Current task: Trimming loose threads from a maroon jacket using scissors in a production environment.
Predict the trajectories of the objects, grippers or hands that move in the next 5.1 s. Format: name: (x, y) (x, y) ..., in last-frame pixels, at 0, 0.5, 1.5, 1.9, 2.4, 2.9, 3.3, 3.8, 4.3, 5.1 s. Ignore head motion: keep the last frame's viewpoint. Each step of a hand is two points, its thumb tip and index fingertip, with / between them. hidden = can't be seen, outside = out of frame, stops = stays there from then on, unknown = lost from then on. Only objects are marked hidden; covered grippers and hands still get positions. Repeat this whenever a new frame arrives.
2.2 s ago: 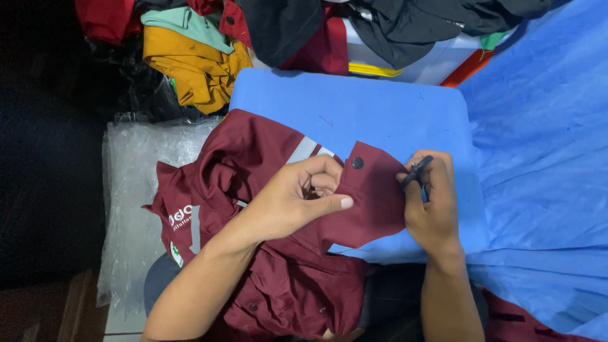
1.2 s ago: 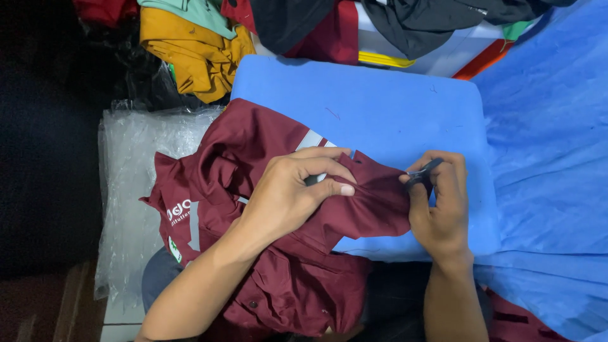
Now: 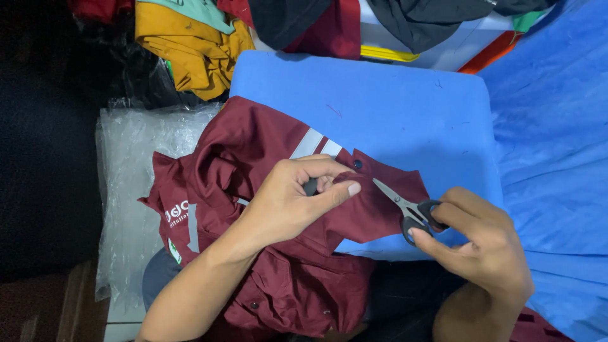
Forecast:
small black-handled scissors: (407, 207) (404, 212) (405, 212) (409, 209) (401, 211) (398, 214) (394, 214) (392, 216) (402, 212) (390, 214)
left hand: (356, 186)/(359, 187) (360, 193)/(357, 201) (360, 199)/(356, 206) (364, 189)/(362, 187) (351, 188)/(365, 185) (343, 186)/(365, 186) (343, 187)/(363, 186) (331, 187)/(360, 189) stops
right hand: (413, 228)/(437, 230) (413, 232)/(429, 232) (413, 230)/(434, 231) (417, 229)/(440, 232) (411, 229)/(431, 231) (410, 233)/(438, 237) (407, 234)/(435, 236) (405, 236)/(427, 235) (412, 230)/(434, 230) (401, 234)/(420, 230)

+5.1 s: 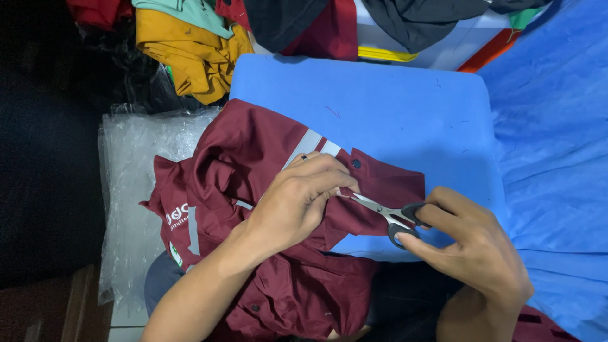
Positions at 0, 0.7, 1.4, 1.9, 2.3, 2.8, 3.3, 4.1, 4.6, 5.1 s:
maroon jacket with reflective stripes: (270, 215) (271, 214) (270, 215) (270, 214) (271, 218) (272, 225) (273, 231) (269, 235) (270, 232) (270, 217)
small black-handled scissors: (389, 213) (388, 232) (394, 214) (414, 207) (442, 149) (429, 156) (436, 169) stops
left hand: (327, 186)/(356, 188) (319, 190)/(355, 193) (318, 190)/(354, 190) (338, 179)/(360, 178) (350, 177)/(352, 159) (337, 184)/(355, 141) (341, 205)/(367, 160) (339, 212)/(374, 173) (352, 191)/(362, 149) outside
right hand: (402, 233)/(420, 228) (399, 245)/(421, 242) (405, 234)/(432, 235) (415, 216)/(427, 216) (441, 170)/(452, 171) (454, 170)/(455, 154) (384, 258)/(375, 255) (384, 243)/(380, 243) (379, 197)/(394, 200) (405, 169)/(409, 170)

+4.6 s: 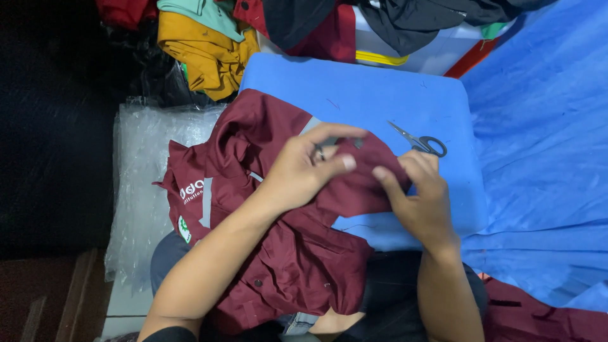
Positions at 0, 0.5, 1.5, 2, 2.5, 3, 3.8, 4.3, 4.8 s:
left hand: (352, 158)/(360, 123) (362, 297)/(391, 291) (307, 116)/(300, 103) (335, 139)/(332, 142) (327, 132)/(348, 125) (343, 170)/(358, 89) (353, 146)/(372, 160) (350, 133)/(357, 148) (356, 174)/(375, 166)
right hand: (374, 171)/(387, 175) (396, 148)/(400, 150) (438, 167)/(425, 180) (396, 157)/(391, 158) (448, 146)/(442, 147) (445, 165)/(431, 180) (363, 219)/(362, 176) (431, 165)/(436, 128) (437, 170)/(415, 124)

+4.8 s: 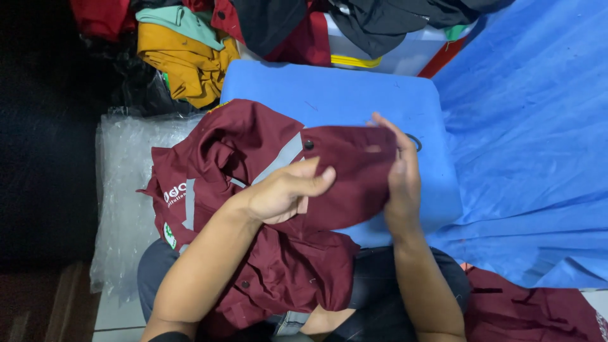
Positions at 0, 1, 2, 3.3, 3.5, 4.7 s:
left hand: (332, 171)/(350, 163) (318, 131)/(324, 159) (299, 131)/(295, 160) (314, 156)/(310, 168) (295, 146)/(298, 160) (310, 153)/(315, 171)
right hand: (402, 162)/(384, 121) (361, 177)/(366, 191) (382, 183)/(410, 197) (367, 198)/(383, 179) (377, 184)/(383, 161) (363, 161)/(382, 142)

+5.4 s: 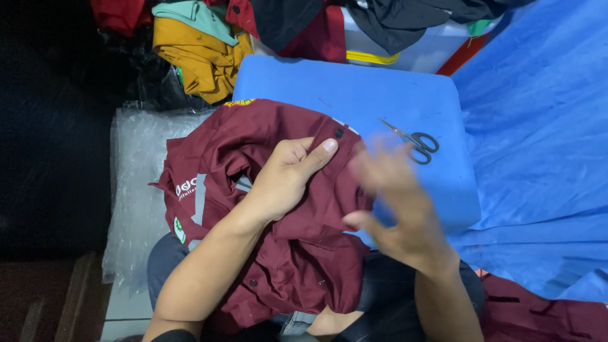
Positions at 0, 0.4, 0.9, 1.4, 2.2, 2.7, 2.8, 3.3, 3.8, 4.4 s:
small black-handled scissors: (411, 140) (411, 140) (411, 140) (411, 140) (411, 140) (411, 140) (411, 140) (411, 140) (405, 162) (385, 184)
left hand: (333, 142)/(299, 166) (332, 145)/(296, 166) (319, 147)/(321, 170) (345, 154)/(355, 168) (343, 186)/(353, 178) (362, 191)/(362, 182) (364, 188)/(360, 179) (348, 170)/(348, 163) (338, 175)/(343, 157) (339, 171)/(333, 164)
right hand: (363, 226)/(357, 190) (378, 187)/(350, 167) (373, 202)/(366, 165) (362, 181)/(374, 159) (355, 186)/(376, 195) (361, 179)/(388, 187) (358, 176)/(386, 186) (422, 138)/(422, 139) (407, 174)/(421, 166) (388, 204)/(409, 197)

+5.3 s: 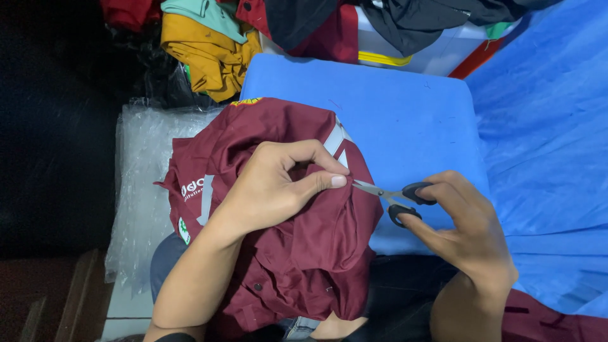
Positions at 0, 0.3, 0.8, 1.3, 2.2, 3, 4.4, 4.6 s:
left hand: (345, 177)/(344, 179) (344, 179)/(345, 178) (346, 193)/(349, 179) (345, 193)/(351, 181) (342, 185)/(351, 181) stops
right hand: (398, 217)/(418, 199) (398, 219)/(420, 202) (399, 218)/(416, 203) (401, 219)/(415, 214) (392, 218)/(414, 211) (398, 211)/(417, 207) (397, 216)/(417, 208) (393, 220)/(411, 211)

